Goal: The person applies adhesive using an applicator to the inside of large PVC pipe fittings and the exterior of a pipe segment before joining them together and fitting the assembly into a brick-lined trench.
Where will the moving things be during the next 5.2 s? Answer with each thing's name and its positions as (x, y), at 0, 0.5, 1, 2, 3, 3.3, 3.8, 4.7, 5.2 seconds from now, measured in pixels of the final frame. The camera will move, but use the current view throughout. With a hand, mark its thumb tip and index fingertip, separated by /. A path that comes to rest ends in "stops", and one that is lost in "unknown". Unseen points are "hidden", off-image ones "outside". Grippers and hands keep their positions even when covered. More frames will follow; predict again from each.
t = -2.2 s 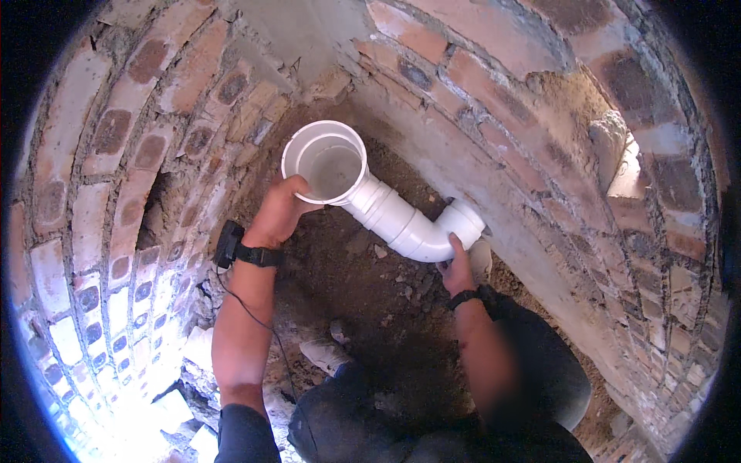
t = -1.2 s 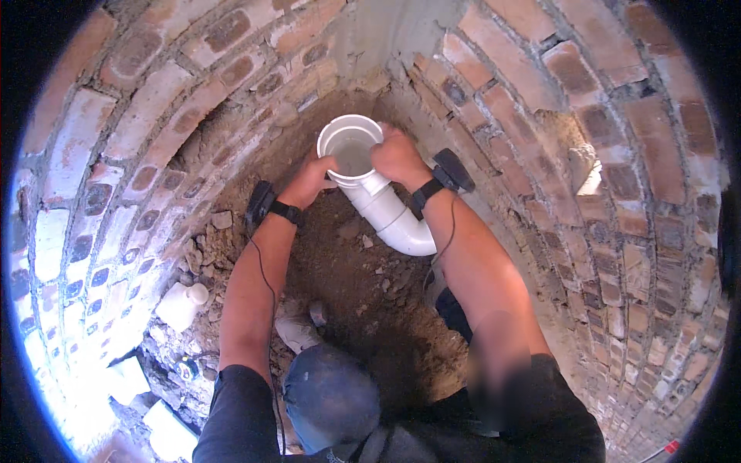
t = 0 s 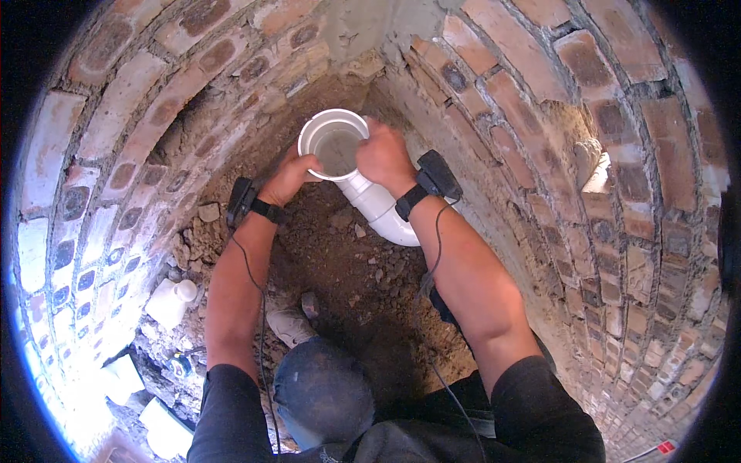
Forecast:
left hand: (317, 158)/(327, 138) (317, 151)/(325, 136) (316, 143)/(324, 134) (316, 140)/(323, 128) (315, 129)/(325, 123) (323, 131)/(332, 124) (326, 133)/(332, 132) (238, 434)/(240, 420) (234, 445)/(235, 432)
right hand: (365, 140)/(363, 125) (373, 141)/(381, 130) (428, 222)/(419, 225) (431, 226)/(423, 222) (432, 222)/(423, 218) (433, 224)/(424, 220) (432, 223)/(423, 222) (427, 350)/(428, 315) (522, 305)/(522, 270)

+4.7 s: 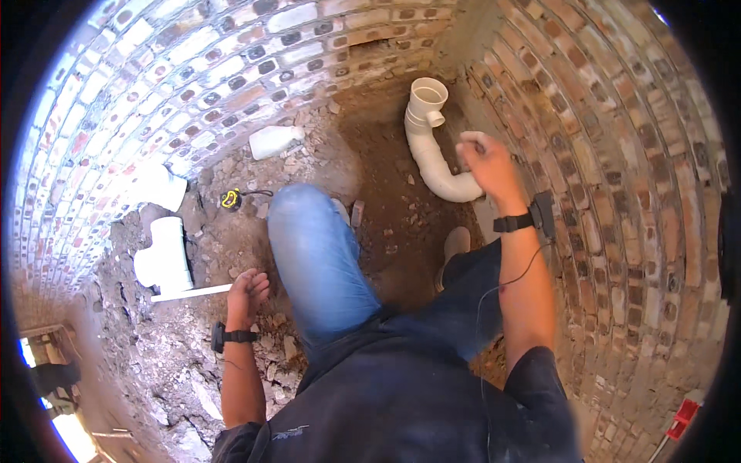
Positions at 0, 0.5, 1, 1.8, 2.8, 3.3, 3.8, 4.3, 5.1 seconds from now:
white PVC pipe assembly with elbows: (424, 145) (424, 145) (424, 145) (424, 145) (429, 151) (430, 156) (423, 155) (434, 148) (429, 122)
left hand: (245, 273)/(254, 267) (243, 263)/(252, 257) (237, 273)/(246, 268) (309, 204)/(316, 204) (395, 193)/(388, 182) (398, 188)/(385, 163) (399, 162)/(383, 147) (400, 174)/(394, 158) (398, 165)/(381, 148)
right hand: (462, 146)/(464, 140) (512, 155)/(513, 150) (494, 162)/(493, 150) (511, 167)/(519, 157) (435, 197)/(451, 179) (426, 179)/(445, 162) (421, 174)/(438, 156) (448, 148)/(467, 145) (446, 117)/(447, 109)

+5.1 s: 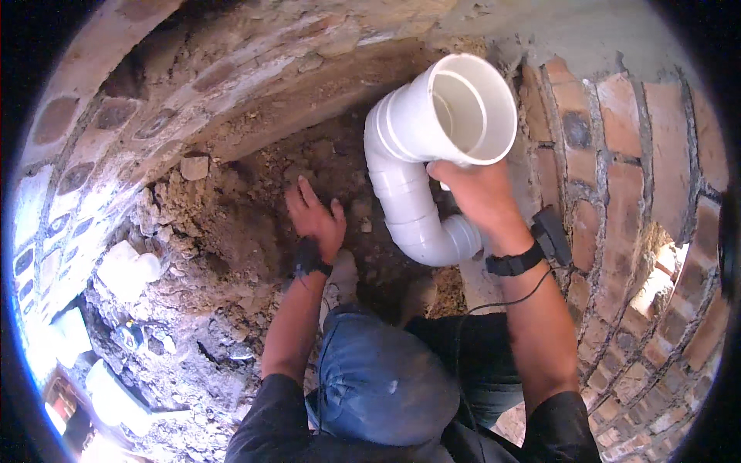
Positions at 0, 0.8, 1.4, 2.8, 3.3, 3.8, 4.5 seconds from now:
white PVC pipe assembly with elbows: (399, 168) (405, 160) (415, 159) (422, 164) stops
left hand: (337, 200)/(305, 175) (340, 175)/(310, 162) (333, 235)/(300, 208) (329, 218)/(306, 188) (328, 210)/(312, 186) (326, 211)/(313, 177) (328, 212)/(295, 196)
right hand: (442, 162)/(445, 131) (453, 173)/(456, 140) (454, 164)/(455, 132) (451, 166)/(453, 132) (455, 163)/(455, 132) (449, 162)/(448, 135) (441, 166)/(444, 135)

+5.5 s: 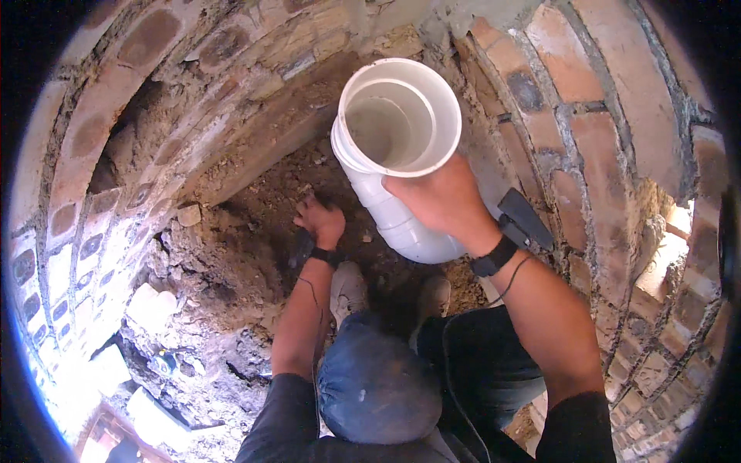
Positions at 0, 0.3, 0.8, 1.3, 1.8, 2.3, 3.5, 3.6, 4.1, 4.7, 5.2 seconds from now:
white PVC pipe assembly with elbows: (376, 179) (375, 180) (379, 188) (382, 186) (382, 183) (384, 187) (386, 182) (384, 182) (390, 174) (391, 182) (380, 176)
left hand: (329, 205)/(308, 191) (337, 195)/(312, 167) (359, 97)/(326, 60) (341, 110)/(347, 71) (333, 116)/(341, 73) (340, 128)/(347, 80) (337, 124)/(346, 77) (334, 124)/(341, 77) (328, 196)/(314, 172) (389, 218)/(386, 217) (336, 250)/(331, 236)
right hand: (392, 174)/(391, 142) (387, 162)/(390, 140) (387, 176)/(403, 152) (396, 248)/(436, 214) (397, 242)/(426, 209) (397, 242)/(427, 207) (399, 244)/(430, 206) (400, 243)/(429, 205) (403, 244)/(432, 201) (404, 244)/(431, 203) (396, 239)/(429, 201)

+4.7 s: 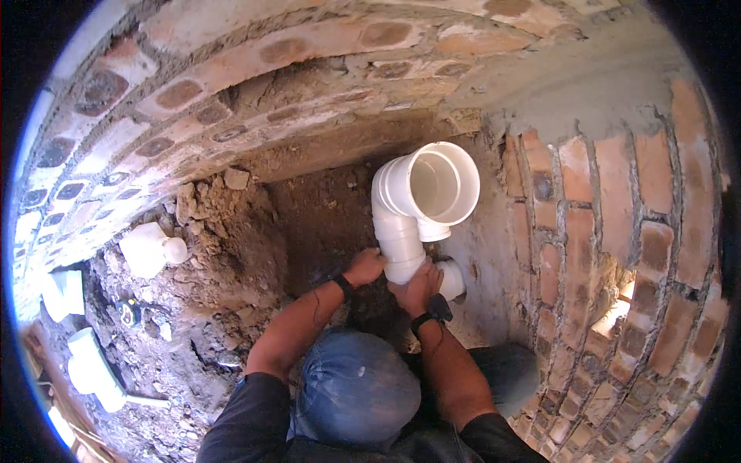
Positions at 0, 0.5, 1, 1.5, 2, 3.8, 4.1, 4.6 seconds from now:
white plastic adhesive bottle: (150, 250) (150, 250) (150, 250) (150, 250) (161, 246) outside outside outside
left hand: (389, 256)/(384, 255) (337, 268)/(333, 255) (302, 313)/(301, 298) (244, 325)/(225, 299) (162, 264)/(134, 221) (226, 459)/(165, 411) outside/(185, 412) (244, 420)/(167, 369)
right hand: (394, 282)/(428, 253) (389, 275)/(428, 250) (501, 308)/(482, 267) (551, 320)/(524, 272) (343, 285)/(337, 252) outside outside (208, 457)/(180, 426)

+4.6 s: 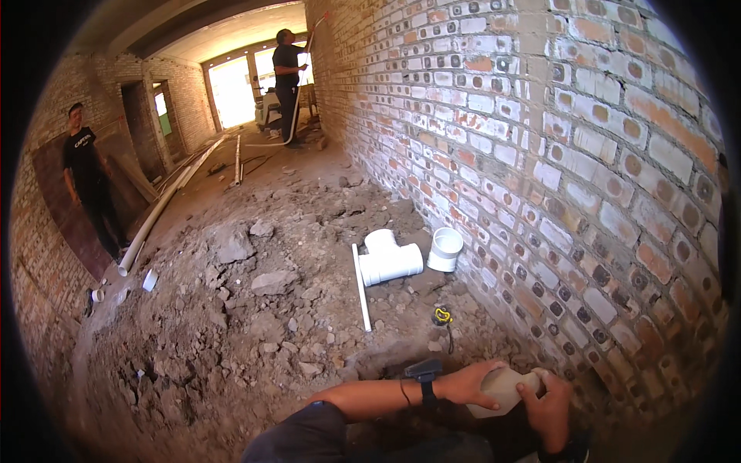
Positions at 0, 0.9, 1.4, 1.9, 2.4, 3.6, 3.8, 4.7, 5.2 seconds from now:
white plastic adhesive bottle: (505, 391) (497, 323) stops
small brick fragment: hidden (446, 425) (446, 425) (446, 425) (446, 425) (446, 425) (446, 425) (443, 426) (402, 407)
left hand: (496, 402)/(507, 362) (495, 335)/(480, 315) (457, 360)/(452, 332) (445, 379)/(448, 360) (386, 412)/(387, 401) (417, 430)/(424, 406) (429, 432)/(433, 408) (437, 420)/(430, 418) (404, 401)/(402, 390)
right hand: (524, 383)/(534, 373) (543, 460)/(551, 453) (619, 365)/(638, 340) (607, 377)/(626, 355) (537, 427)/(536, 420) (563, 449)/(561, 443) (548, 445)/(547, 440) outside (485, 462)/(494, 457)

